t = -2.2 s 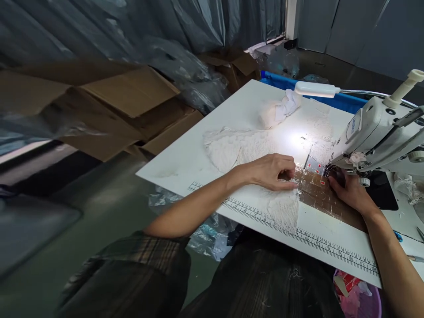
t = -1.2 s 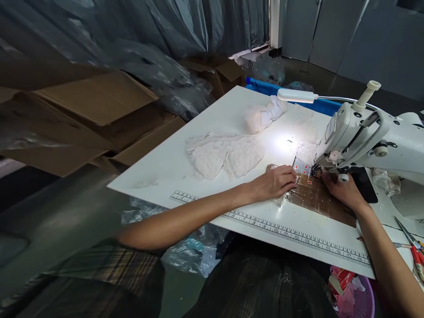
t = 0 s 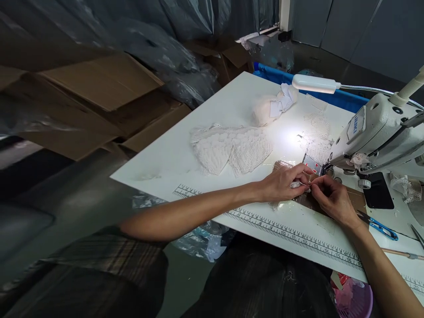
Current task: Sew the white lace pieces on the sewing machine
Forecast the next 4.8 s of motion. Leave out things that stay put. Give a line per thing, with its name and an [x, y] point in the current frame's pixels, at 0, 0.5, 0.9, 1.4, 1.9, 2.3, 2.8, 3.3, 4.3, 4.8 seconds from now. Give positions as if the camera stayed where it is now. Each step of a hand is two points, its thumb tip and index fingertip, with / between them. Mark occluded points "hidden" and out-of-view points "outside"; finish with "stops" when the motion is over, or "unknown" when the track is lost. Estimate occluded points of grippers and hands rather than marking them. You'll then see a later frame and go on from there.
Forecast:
white lace piece: [293, 190] [294, 190] [291, 192] [292, 191] [293, 193] [290, 202] [296, 202] [299, 190] [306, 193] [307, 195]
left hand: [307, 186]/[313, 175] [306, 189]/[314, 176] [308, 189]/[314, 175] [309, 190]/[313, 175] [309, 193]/[312, 183] [302, 203]/[301, 207] [305, 203]/[311, 192] [302, 183]/[306, 183] [310, 192]/[301, 191] [310, 189]/[304, 185]
right hand: [311, 186]/[312, 190] [315, 185]/[319, 189] [308, 193]/[309, 189] [311, 189]/[311, 190] [312, 187]/[316, 194] [311, 201]/[311, 208] [322, 205]/[322, 195] [305, 189]/[302, 192] [312, 192]/[311, 198] [310, 196]/[309, 200]

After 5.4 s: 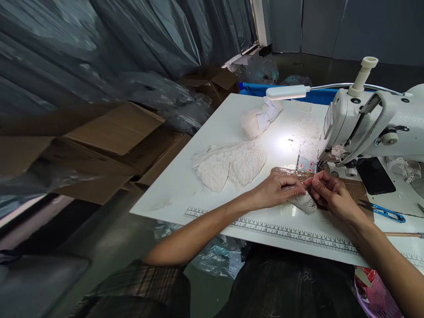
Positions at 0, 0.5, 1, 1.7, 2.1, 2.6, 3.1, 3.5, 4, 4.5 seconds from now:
white lace piece: [303, 200] [311, 216] [276, 201] [304, 196] [304, 195] [303, 197] [302, 202] [301, 206] [302, 200] [285, 183]
left hand: [308, 193]/[305, 194] [307, 213]/[303, 216] [280, 192]/[277, 200] [309, 178]/[307, 171] [309, 179]/[307, 172] [311, 183]/[307, 174] [312, 194]/[313, 178] [314, 188]/[314, 189] [310, 191]/[309, 193] [288, 168]/[288, 174]
right hand: [311, 179]/[311, 186] [318, 203]/[325, 214] [323, 251]/[334, 263] [309, 195]/[310, 196] [310, 185]/[309, 186] [313, 185]/[307, 184] [315, 185]/[316, 188] [316, 184]/[317, 188] [323, 198]/[324, 207] [321, 206]/[322, 214]

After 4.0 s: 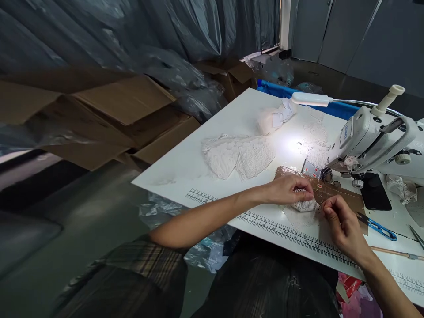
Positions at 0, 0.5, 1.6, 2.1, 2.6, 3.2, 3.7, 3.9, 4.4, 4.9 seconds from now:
white lace piece: [304, 202] [293, 183] [307, 207] [308, 218] [298, 131] [301, 175] [305, 188] [308, 187] [308, 188] [304, 191]
left hand: [313, 195]/[311, 197] [299, 169]/[297, 174] [312, 199]/[314, 189] [311, 211]/[312, 212] [301, 142]/[303, 142] [302, 168]/[299, 164] [306, 191]/[303, 187] [305, 200]/[298, 198] [305, 190]/[299, 195] [297, 202]/[302, 199]
right hand: [325, 204]/[325, 212] [322, 210]/[321, 219] [313, 208]/[312, 206] [327, 199]/[323, 202] [319, 240]/[315, 241] [297, 302]/[290, 297] [320, 202]/[311, 197] [315, 207]/[305, 200] [311, 212]/[301, 206] [320, 205]/[314, 203]

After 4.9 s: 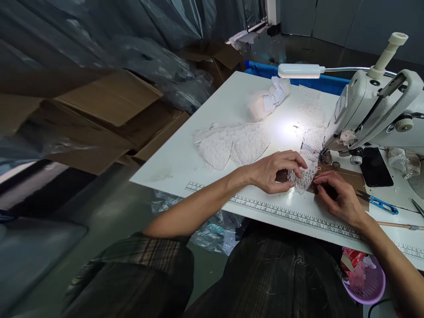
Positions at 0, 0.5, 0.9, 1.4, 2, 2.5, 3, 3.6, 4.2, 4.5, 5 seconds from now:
white lace piece: [302, 174] [304, 175] [304, 178] [303, 178] [301, 187] [303, 191] [304, 193] [295, 205] [286, 194] [283, 197] [282, 197]
left hand: [295, 185]/[300, 183] [304, 175]/[304, 175] [308, 180]/[308, 181] [306, 182]/[306, 170] [309, 188]/[304, 191] [308, 189]/[309, 192] [307, 191]/[307, 193] [303, 199]/[300, 201] [308, 190]/[298, 193] [308, 194]/[298, 196] [308, 192]/[308, 193]
right hand: [319, 187]/[313, 185] [306, 185]/[307, 183] [309, 184]/[308, 181] [304, 177]/[306, 182] [314, 180]/[310, 183] [321, 176]/[315, 175] [310, 185]/[311, 189] [315, 202]/[303, 203] [321, 189]/[314, 175] [308, 189]/[304, 189] [313, 185]/[314, 190]

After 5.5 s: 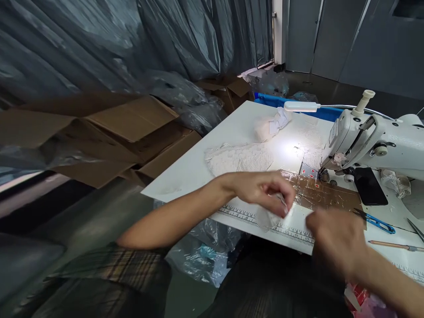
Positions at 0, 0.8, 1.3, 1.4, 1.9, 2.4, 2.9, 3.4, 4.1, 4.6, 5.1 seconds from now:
white lace piece: [274, 213] [293, 202] [304, 197] [303, 198] [299, 193] [307, 195] stops
left hand: [297, 223]/[286, 221] [306, 181]/[301, 183] [298, 212]/[308, 203] [300, 196]/[306, 190] [313, 162]/[311, 164] [308, 195]/[307, 195] [304, 195]/[304, 199] [303, 200]/[305, 202] stops
right hand: [313, 221]/[310, 232] [293, 214]/[301, 222] [329, 194]/[318, 184] [330, 196]/[319, 188] [321, 201]/[308, 190] [328, 195]/[317, 183] [322, 197]/[312, 185] [325, 192]/[313, 183] [324, 195]/[311, 188] [324, 199]/[309, 192] [323, 200]/[309, 193]

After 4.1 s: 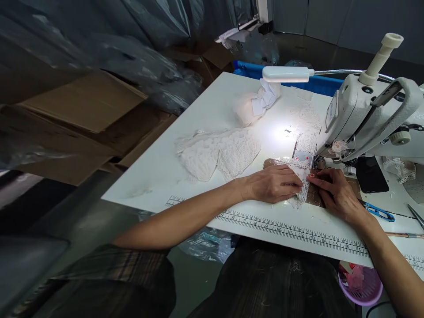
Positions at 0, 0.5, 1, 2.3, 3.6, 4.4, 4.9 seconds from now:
white lace piece: [298, 185] [299, 184] [300, 185] [297, 188] [301, 184] [303, 182] [306, 177]
left hand: [297, 191]/[299, 194] [297, 193]/[301, 195] [298, 193]/[300, 193] [306, 176]/[304, 169] [307, 176]/[311, 169] [307, 175]/[311, 170] [308, 170]/[311, 162]
right hand: [320, 186]/[306, 178] [320, 190]/[304, 183] [319, 191]/[304, 184] [317, 190]/[302, 183] [320, 189]/[305, 180] [320, 187]/[306, 177] [318, 181]/[310, 169]

